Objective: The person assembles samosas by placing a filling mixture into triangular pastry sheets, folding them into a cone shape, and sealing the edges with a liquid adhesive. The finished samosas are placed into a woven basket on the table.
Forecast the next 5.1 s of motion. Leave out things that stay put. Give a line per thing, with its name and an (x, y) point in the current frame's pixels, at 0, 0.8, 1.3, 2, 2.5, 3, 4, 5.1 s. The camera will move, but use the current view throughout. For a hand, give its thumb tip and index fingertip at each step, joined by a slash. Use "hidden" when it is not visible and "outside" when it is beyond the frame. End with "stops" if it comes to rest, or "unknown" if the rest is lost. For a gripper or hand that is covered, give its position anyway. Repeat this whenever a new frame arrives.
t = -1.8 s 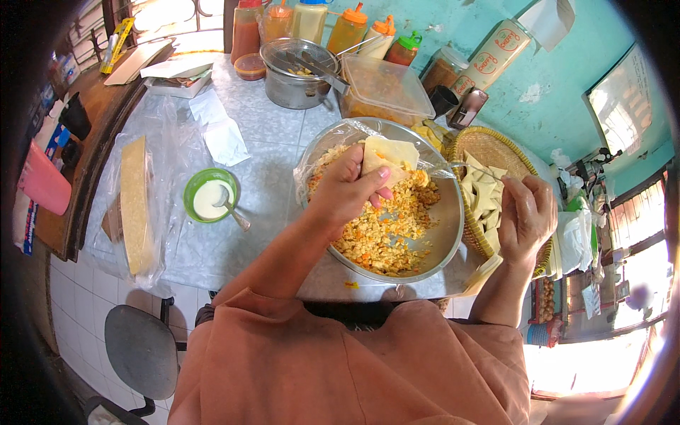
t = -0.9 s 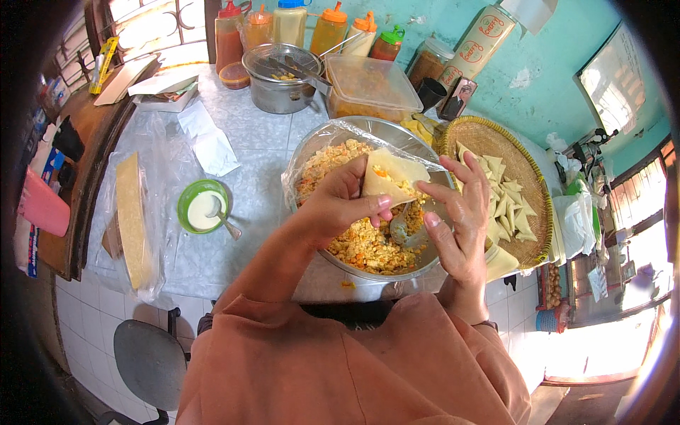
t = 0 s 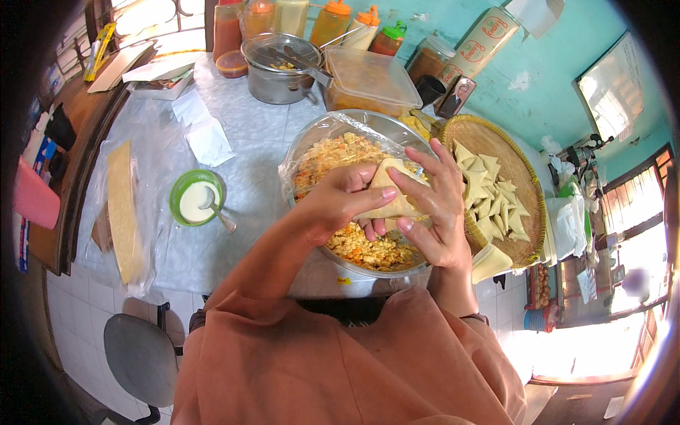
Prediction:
filled samosa pastry sheet: (391, 191) (397, 193) (395, 199) (395, 190) (394, 194) (411, 228) (421, 338) (421, 346)
left hand: (396, 192)/(400, 191) (398, 199)/(405, 186) (397, 207)/(404, 194) (395, 199)/(400, 186) (394, 202)/(403, 188) (413, 237)/(416, 214) (414, 345)/(420, 331) (403, 332)/(417, 331)
right hand: (398, 223)/(397, 175) (406, 230)/(407, 189) (389, 231)/(394, 185) (409, 222)/(408, 200) (405, 242)/(405, 208) (413, 318)/(413, 297) (418, 352)/(413, 310) (410, 349)/(407, 323)

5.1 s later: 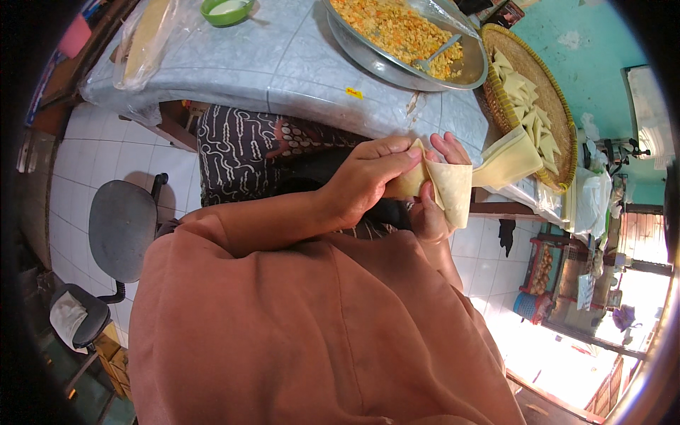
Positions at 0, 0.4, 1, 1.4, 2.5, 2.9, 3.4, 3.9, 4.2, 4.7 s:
filled samosa pastry sheet: (436, 185) (435, 192) (428, 181) (427, 186) (396, 183) (393, 150) (384, 155) (381, 155) (402, 143) (405, 148)
left hand: (417, 148)/(433, 159) (399, 139)/(423, 157) (392, 137)/(416, 159) (392, 137)/(417, 161) (409, 166)/(414, 177) (391, 122)/(400, 134) (377, 123)/(392, 134) (377, 120)/(396, 134) (385, 129)/(407, 133) (397, 161)/(408, 135)
right hand: (421, 188)/(422, 150) (406, 184)/(410, 154) (399, 185)/(398, 158) (404, 199)/(399, 161) (392, 203)/(385, 155) (427, 183)/(434, 170) (386, 169)/(386, 149) (386, 184)/(392, 147) (411, 171)/(419, 150) (410, 178)/(427, 155)

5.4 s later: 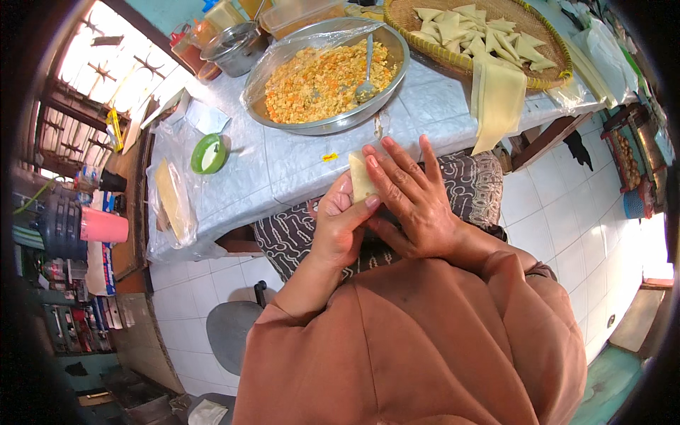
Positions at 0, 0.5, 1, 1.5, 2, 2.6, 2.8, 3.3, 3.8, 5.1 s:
filled samosa pastry sheet: (363, 177) (386, 164) (395, 174) (381, 190) (303, 209) (229, 193) (218, 193) (193, 192) (187, 176) (195, 169)
small metal spoon for paste: (225, 150) (225, 150) (225, 150) (225, 150) (225, 150) (225, 150) (225, 150) (218, 145) (208, 146) (209, 141)
left hand: (375, 194)/(372, 161) (383, 180)/(376, 149) (392, 183)/(392, 155) (358, 177)/(382, 165) (253, 204)/(289, 176) (220, 202)/(230, 190) (206, 203)/(211, 191) (184, 198)/(186, 187) (178, 179)/(181, 172) (183, 168)/(190, 159)
right hand: (377, 221)/(372, 159) (427, 190)/(387, 168) (419, 188)/(395, 150) (395, 207)/(370, 171) (318, 213)/(281, 188) (231, 203)/(233, 206) (233, 188)/(234, 185) (214, 145)/(216, 142) (225, 155)/(215, 153) (227, 128)/(221, 133)

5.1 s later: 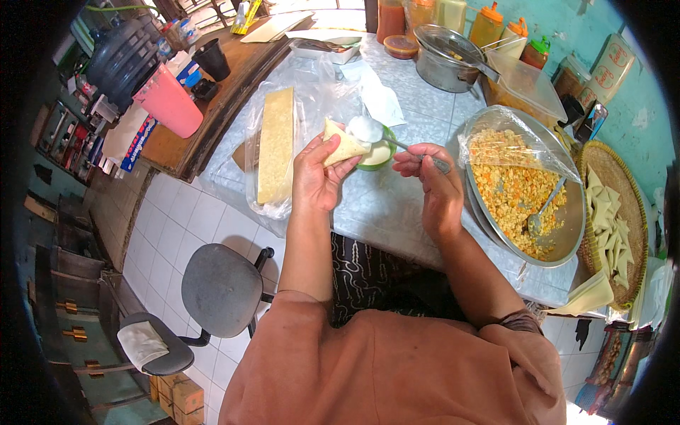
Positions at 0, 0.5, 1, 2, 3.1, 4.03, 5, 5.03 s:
filled samosa pastry sheet: (343, 145) (361, 149) (362, 148) (335, 141) (533, 324) (540, 311) hidden hidden
small metal spoon for paste: (397, 145) (402, 139) (400, 144) (396, 157) (397, 165) stops
left hand: (335, 135)/(342, 127) (348, 143)/(355, 135) (353, 144)/(358, 134) (325, 136)/(329, 127) (542, 344)/(548, 269) (530, 325)/(536, 288) (294, 172)/(237, 140) (257, 151)/(200, 131)
right hand: (432, 156)/(414, 148) (433, 158)/(415, 148) (433, 163)/(414, 153) (412, 163)/(408, 148) (520, 337)/(554, 308) (529, 327)/(541, 296) (606, 316)/(621, 305) (598, 323)/(614, 313)

